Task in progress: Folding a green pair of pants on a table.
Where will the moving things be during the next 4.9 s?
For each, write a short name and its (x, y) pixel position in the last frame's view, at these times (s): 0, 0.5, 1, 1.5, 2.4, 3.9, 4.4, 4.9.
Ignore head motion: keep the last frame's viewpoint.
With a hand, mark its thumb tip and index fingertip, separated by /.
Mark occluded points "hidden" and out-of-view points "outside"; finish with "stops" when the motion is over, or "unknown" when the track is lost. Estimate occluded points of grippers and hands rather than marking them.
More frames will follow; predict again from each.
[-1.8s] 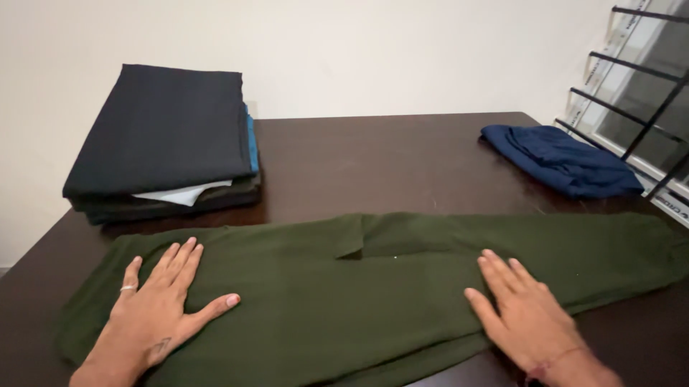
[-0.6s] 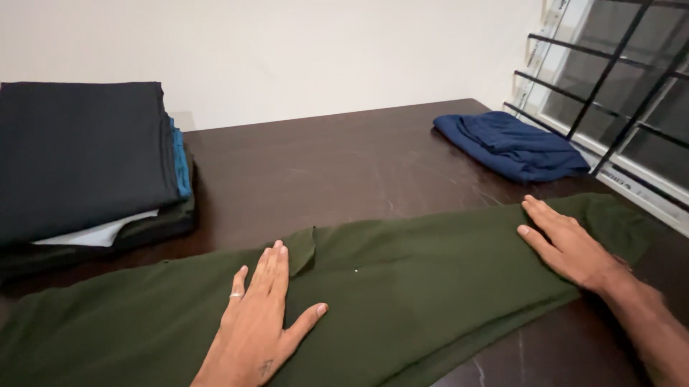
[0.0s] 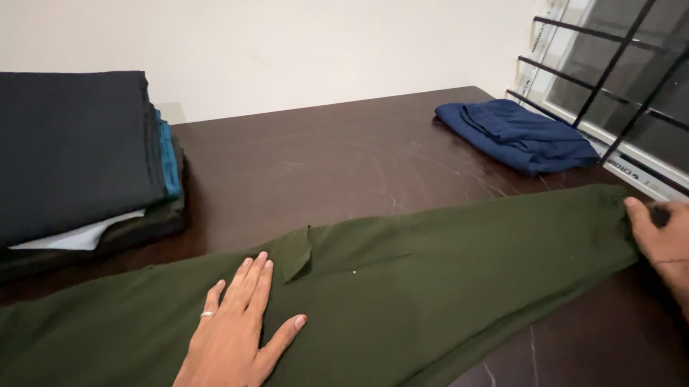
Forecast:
green cargo pants: (323, 310) (326, 308) (326, 310) (343, 300) stops
left hand: (298, 320)/(264, 258) (299, 322)/(266, 259) (301, 324)/(269, 260) (302, 319)/(271, 267) (362, 351)/(323, 274) (394, 288)/(371, 234) (395, 287)/(370, 234) (268, 273)/(252, 224)
right hand: (634, 200)/(652, 204) (661, 176)/(654, 193) (639, 209)/(657, 207) (618, 214)/(640, 180) (454, 266)/(446, 227) (486, 232)/(485, 200) (557, 214)/(557, 188) (569, 213)/(562, 187)

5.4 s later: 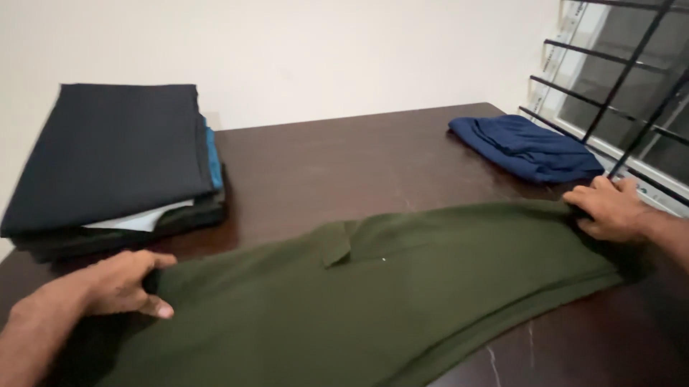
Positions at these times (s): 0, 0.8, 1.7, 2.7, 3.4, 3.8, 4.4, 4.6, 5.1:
green cargo pants: (355, 296) (328, 234) (337, 279) stops
left hand: (166, 313)/(171, 259) (12, 280)/(32, 236) (137, 364)/(152, 322) (309, 337)/(302, 297) (191, 331)/(153, 293) (254, 290)/(226, 248) (233, 288)/(197, 249) (326, 265)/(299, 227) (339, 263)/(321, 220)
right hand: (579, 221)/(564, 202) (621, 180)/(640, 173) (657, 228)/(638, 204) (622, 216)/(645, 201) (422, 268)/(419, 227) (385, 269)/(381, 234) (429, 249)/(428, 216) (402, 261)/(395, 227) (516, 230)/(515, 202)

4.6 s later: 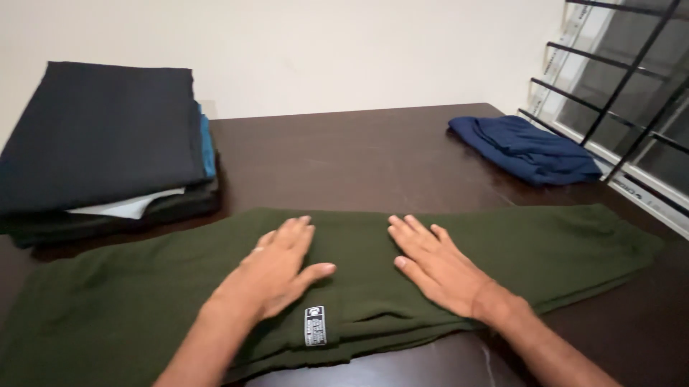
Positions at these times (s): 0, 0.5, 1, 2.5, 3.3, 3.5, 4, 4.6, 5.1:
green cargo pants: (339, 279) (339, 279) (339, 279) (326, 288) (336, 300) (333, 292) stops
left hand: (324, 264)/(297, 224) (337, 262)/(320, 218) (271, 272)/(261, 224) (316, 366)/(313, 315) (326, 373)/(332, 354) (345, 371)/(329, 310) (315, 343)/(313, 297) (313, 350)/(298, 294) (282, 354)/(287, 297)
right hand: (401, 262)/(395, 227) (516, 234)/(517, 205) (532, 224)/(563, 197) (393, 344)/(383, 311) (392, 384)/(391, 351) (383, 373)/(368, 327) (368, 383)/(337, 337) (376, 383)/(347, 351) (407, 336)/(397, 318)

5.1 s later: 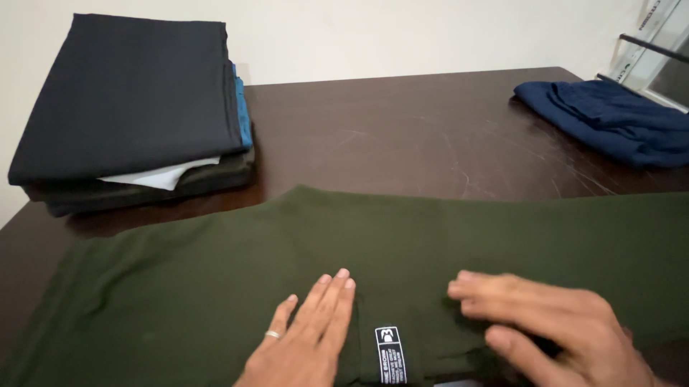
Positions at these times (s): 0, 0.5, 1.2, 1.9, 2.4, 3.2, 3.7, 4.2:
green cargo pants: (388, 279) (388, 279) (388, 279) (388, 279) (388, 279) (388, 279) (388, 279) (434, 250)
left hand: (331, 341)/(339, 281) (311, 321)/(256, 251) (249, 287)/(196, 238) (242, 301)/(214, 233) (244, 290)/(248, 240) (324, 253)/(322, 219) (581, 262)/(561, 217) (576, 272)/(552, 221)
right hand: (491, 344)/(473, 319) (487, 302)/(473, 241) (506, 278)/(498, 225) (570, 247)/(579, 204) (556, 243)/(545, 198) outside outside outside

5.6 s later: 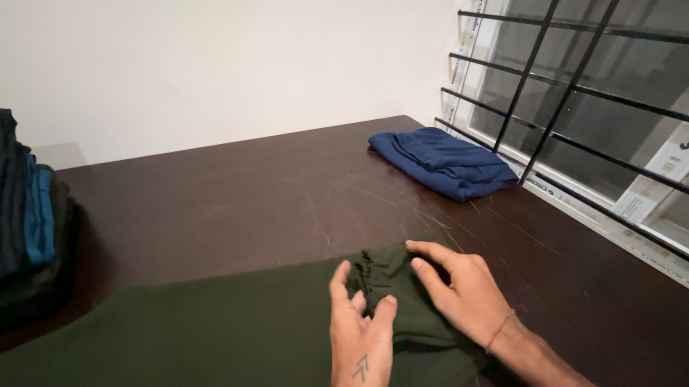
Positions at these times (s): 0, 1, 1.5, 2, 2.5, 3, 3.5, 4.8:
left hand: (389, 292)/(348, 258) (396, 355)/(379, 288) (400, 350)/(378, 285) (400, 350)/(377, 285) (401, 352)/(379, 286) (402, 353)/(379, 287) (401, 353)/(379, 287) (374, 377)/(322, 276)
right hand: (415, 260)/(411, 243) (411, 297)/(418, 261) (434, 267)/(446, 235) (435, 286)/(426, 245) (446, 270)/(450, 246) (488, 267)/(465, 238) (481, 272)/(456, 247) (439, 271)/(446, 241)

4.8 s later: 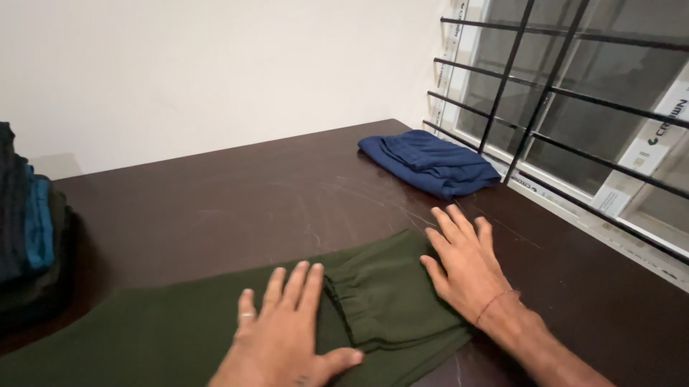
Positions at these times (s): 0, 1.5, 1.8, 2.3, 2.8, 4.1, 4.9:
green cargo pants: (210, 338) (210, 338) (191, 351) outside outside outside outside
left hand: (359, 359)/(309, 267) (332, 367)/(293, 288) (333, 366)/(294, 288) (281, 334)/(262, 282) (149, 325)/(188, 318) (172, 369)/(166, 314) (240, 354)/(187, 295)
right hand: (421, 260)/(426, 232) (383, 291)/(376, 258) (409, 265)/(433, 233) (433, 231)/(422, 236) (312, 228)/(301, 215) (270, 329)/(267, 291) (275, 325)/(298, 266)

